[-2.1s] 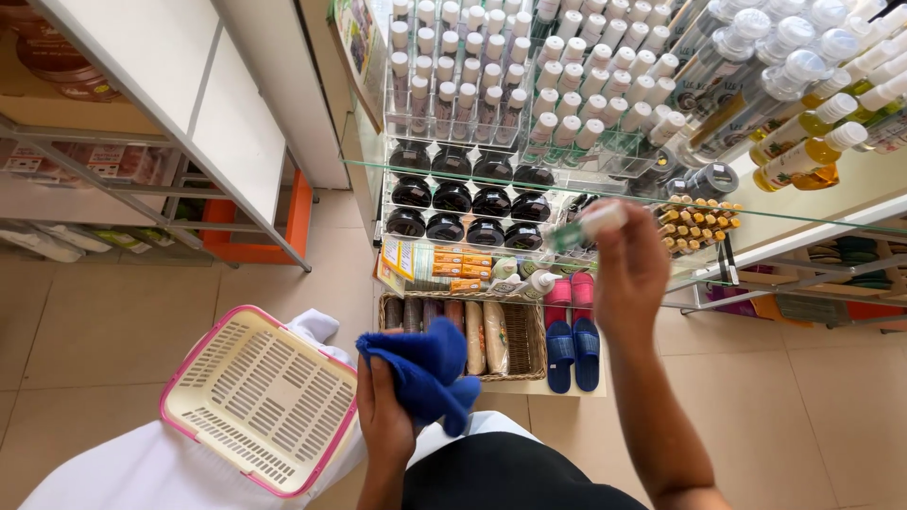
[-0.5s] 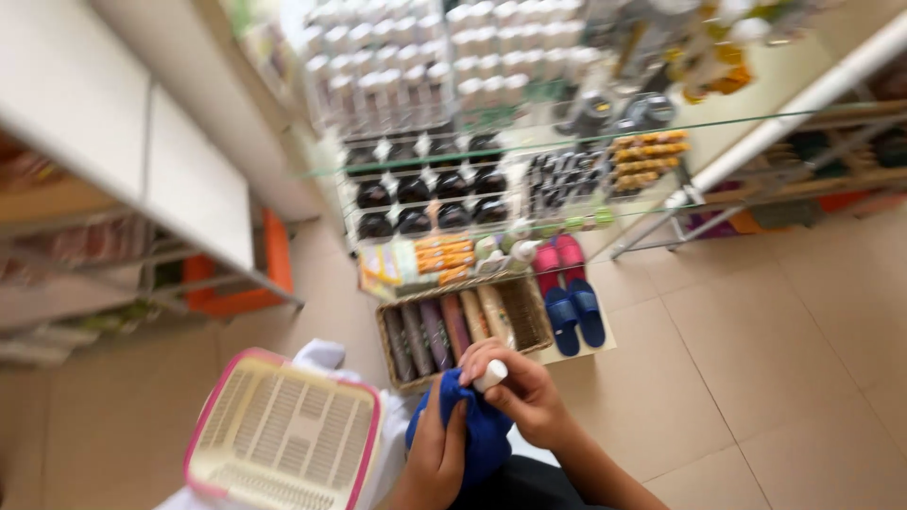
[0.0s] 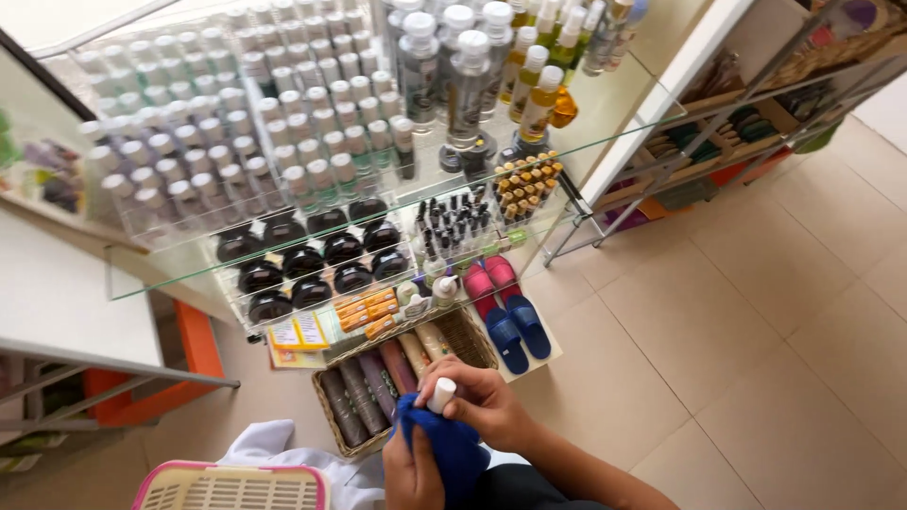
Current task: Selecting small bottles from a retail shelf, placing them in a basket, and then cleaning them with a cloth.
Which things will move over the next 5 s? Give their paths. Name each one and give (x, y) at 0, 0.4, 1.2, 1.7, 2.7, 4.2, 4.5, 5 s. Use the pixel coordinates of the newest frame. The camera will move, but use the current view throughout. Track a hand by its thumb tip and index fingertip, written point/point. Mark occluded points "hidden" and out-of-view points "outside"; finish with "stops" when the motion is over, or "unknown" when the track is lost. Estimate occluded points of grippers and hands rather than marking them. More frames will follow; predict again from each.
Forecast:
blue cleaning cloth: (448, 446) (471, 430) (426, 426) (432, 428) (406, 470) (386, 490) outside outside
small green bottle with white cap: (439, 398) (465, 375) (434, 375) (439, 372) (394, 413) (378, 436) (376, 434) (362, 459)
left hand: (417, 425)/(427, 407) (441, 413)/(436, 387) (432, 404)/(430, 381) (436, 403)/(431, 381) (399, 441)/(398, 410) (381, 461)/(379, 430) (377, 456)/(360, 460) (380, 469)/(358, 457)
right hand: (446, 411)/(427, 396) (476, 381)/(454, 375) (455, 367)/(428, 370) (456, 367)/(437, 361) (414, 398)/(396, 392) (399, 417)/(383, 414) (394, 414)/(380, 408) (382, 440)/(372, 440)

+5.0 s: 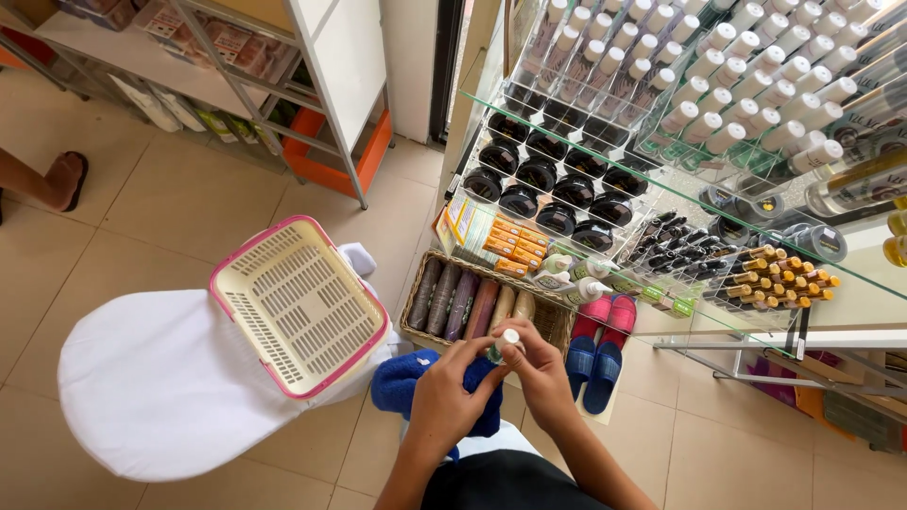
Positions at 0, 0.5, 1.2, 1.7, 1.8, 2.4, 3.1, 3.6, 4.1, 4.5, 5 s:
blue cleaning cloth: (425, 387) (375, 393) (327, 385) (335, 387) (404, 386) (562, 368) (499, 348) (529, 327) (576, 377) (538, 336) (560, 339)
small green bottle with white cap: (502, 346) (340, 339) (317, 328) (301, 329) stops
small green bottle with white cap: (716, 144) (716, 144) (716, 144) (716, 144) (716, 144) (716, 144) (786, 111) (641, 302) (644, 366) (625, 361) (644, 363)
left hand: (505, 365)/(494, 340) (353, 338)/(341, 343) (323, 327)/(309, 337) (365, 356)/(359, 357) (417, 366)/(415, 360) (562, 355)/(572, 368) (509, 341)/(520, 333) (560, 364)/(549, 316) (566, 372)/(581, 355) (571, 360)/(578, 346) (580, 372)/(587, 351)
right hand: (506, 346)/(496, 338) (495, 358)/(486, 342) (503, 359)/(493, 353) (499, 364)/(493, 349) (497, 377)/(493, 350) (630, 347)/(626, 327) (770, 99)/(784, 103) (645, 305)/(647, 286) (643, 378)/(646, 354) (633, 353)/(616, 378) (631, 374)/(641, 352)

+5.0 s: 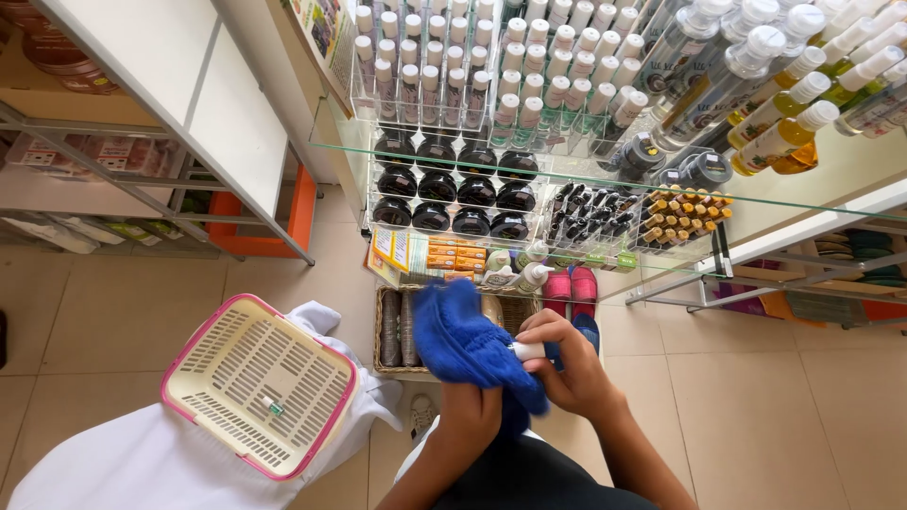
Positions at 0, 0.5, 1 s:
blue cleaning cloth: (471, 347) (480, 358) (503, 364)
small green bottle with white cap: (522, 351) (509, 341) (536, 329)
right hand: (518, 363)/(522, 340) (520, 325)/(525, 344) (548, 328)/(538, 314)

